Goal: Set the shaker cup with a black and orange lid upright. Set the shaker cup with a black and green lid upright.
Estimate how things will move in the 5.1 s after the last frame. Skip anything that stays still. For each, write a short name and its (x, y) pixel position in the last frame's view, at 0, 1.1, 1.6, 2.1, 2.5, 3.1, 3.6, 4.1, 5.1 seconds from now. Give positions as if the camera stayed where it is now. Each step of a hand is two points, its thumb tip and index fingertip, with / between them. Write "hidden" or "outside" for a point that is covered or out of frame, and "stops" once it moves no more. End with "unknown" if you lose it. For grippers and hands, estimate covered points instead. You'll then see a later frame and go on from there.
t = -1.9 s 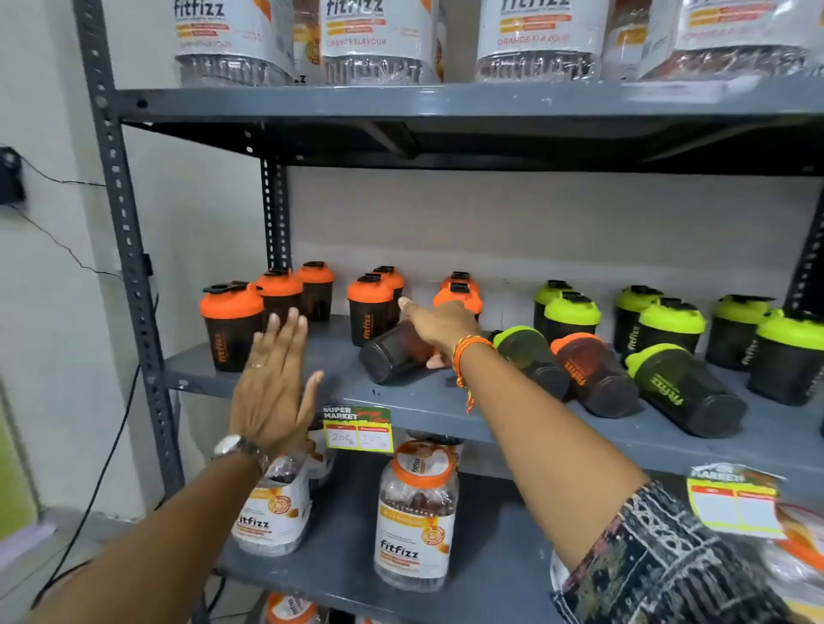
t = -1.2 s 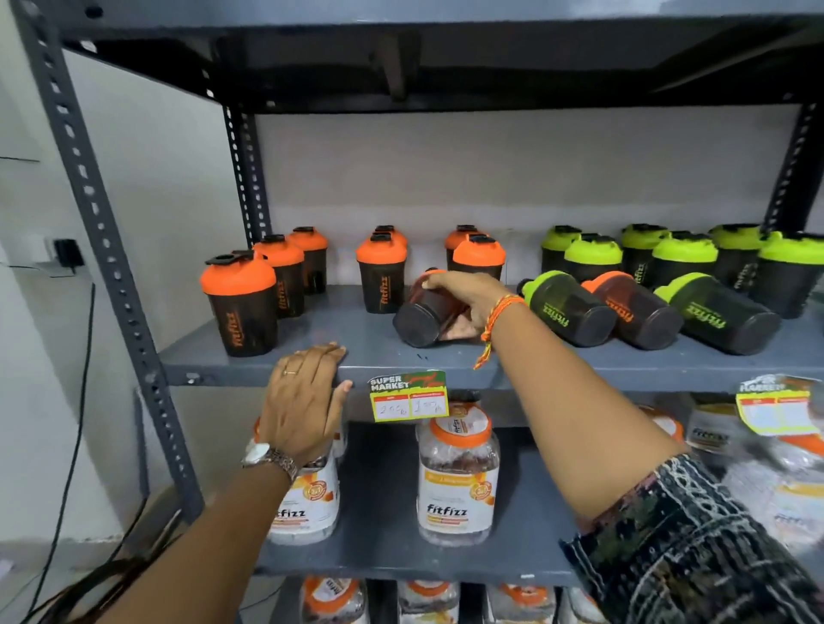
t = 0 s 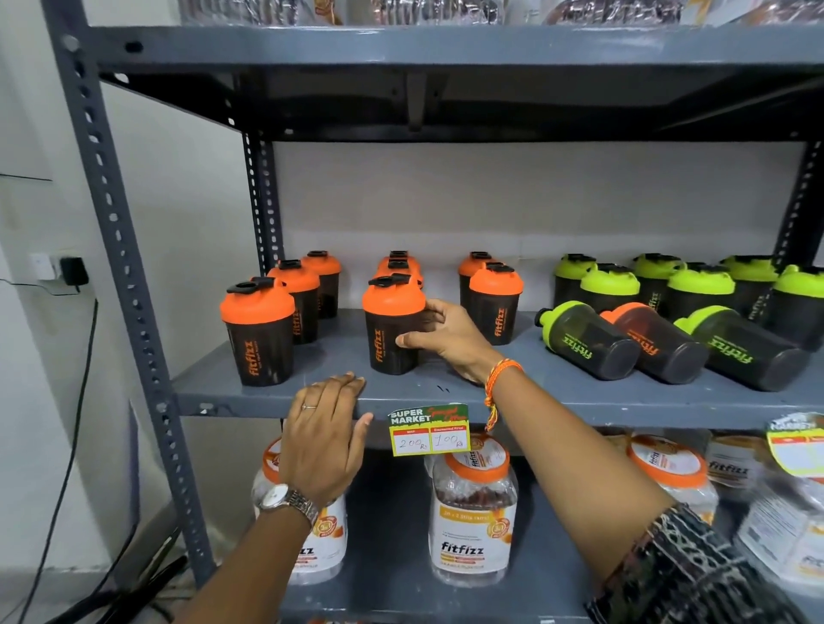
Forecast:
black shaker cup with green lid: (744, 349) (747, 346) (739, 348) (765, 325) (758, 326) (761, 330) stops
black shaker cup with orange lid: (657, 344) (657, 344) (657, 344) (657, 344) (657, 344) (657, 344) (657, 344) (661, 343) (599, 276)
left hand: (364, 415)/(356, 389) (596, 419)/(577, 390) (594, 422)/(576, 392) (598, 424)/(577, 393) (606, 423)/(584, 394) (607, 422)/(590, 394) (600, 425)/(584, 394) (597, 423)/(577, 395) (503, 398)/(471, 369)
right hand: (397, 345)/(405, 312) (739, 311)/(783, 326) (741, 323)/(754, 335) (794, 324)/(771, 333) (777, 335)/(775, 330) (794, 351)/(787, 321) (723, 301)/(760, 337) (658, 314)/(684, 331) (619, 276)/(596, 288)

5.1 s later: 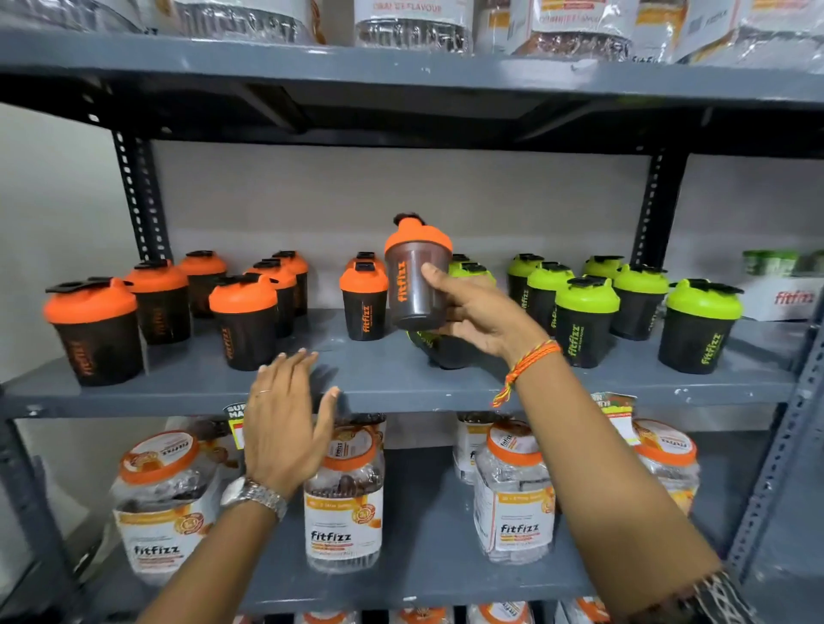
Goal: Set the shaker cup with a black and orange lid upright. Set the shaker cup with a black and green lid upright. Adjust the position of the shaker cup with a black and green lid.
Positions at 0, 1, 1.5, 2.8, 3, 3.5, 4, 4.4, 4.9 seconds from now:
black shaker cup with orange lid: (417, 274) (347, 324) stops
black shaker cup with green lid: (444, 347) (444, 347) (444, 347) (481, 311) (480, 320) (481, 323) (477, 325) (490, 324) (490, 325)
left hand: (329, 388)/(310, 362) (312, 407)/(296, 379) (335, 404)/(316, 386) (412, 427)/(394, 389) (411, 427)/(396, 389) (421, 396)/(399, 390) (467, 336)/(466, 308) (501, 340)/(483, 328) (486, 342)/(487, 328)
right hand: (424, 273)/(418, 285) (353, 342)/(351, 321) (426, 288)/(430, 278) (482, 317)/(480, 318) (482, 330)/(484, 315) (485, 348)/(488, 317) (593, 324)/(625, 314) (593, 322)/(588, 316) (614, 326)/(600, 316)

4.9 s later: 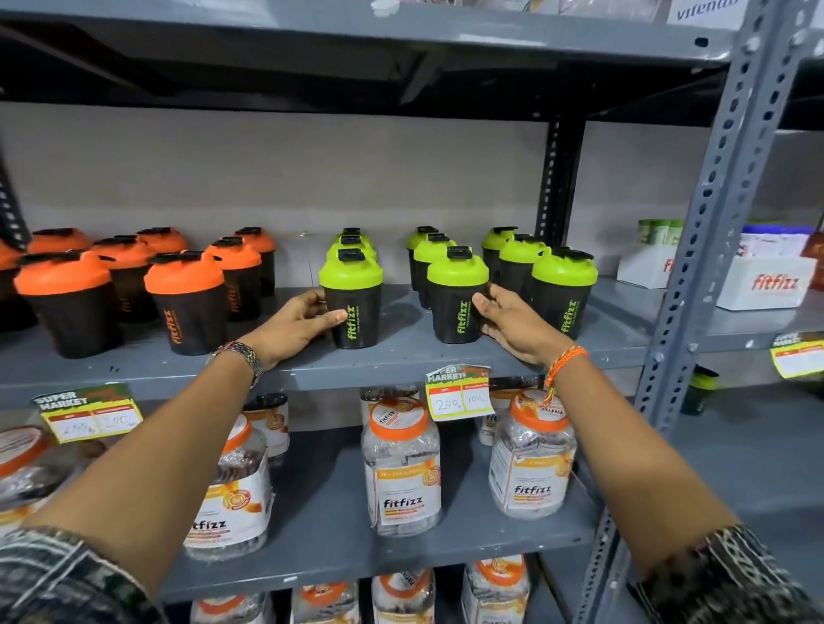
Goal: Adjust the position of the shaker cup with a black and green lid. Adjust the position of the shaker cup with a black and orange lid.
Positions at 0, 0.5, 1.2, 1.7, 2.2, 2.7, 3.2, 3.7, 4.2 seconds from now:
black shaker cup with orange lid: (72, 305) (72, 305) (72, 305) (72, 305) (72, 305) (67, 312) (72, 311) (68, 311) (53, 313)
black shaker cup with orange lid: (189, 302) (189, 302) (189, 302) (189, 302) (192, 304) (198, 304) (179, 310) (213, 306) (203, 307)
left hand: (343, 318)/(348, 303) (344, 318)/(348, 304) (310, 314)/(304, 282) outside (44, 367)/(62, 306) (57, 369)/(73, 323) (62, 369)/(68, 331) (59, 370)/(68, 329) (25, 367)/(70, 331)
right hand: (473, 297)/(471, 288) (474, 299)/(464, 288) (489, 281)/(519, 251) (209, 316)/(235, 286) (190, 311)/(205, 300) (194, 315)/(211, 295) (156, 321)/(200, 305) (217, 324)/(223, 300) (206, 322)/(210, 299)

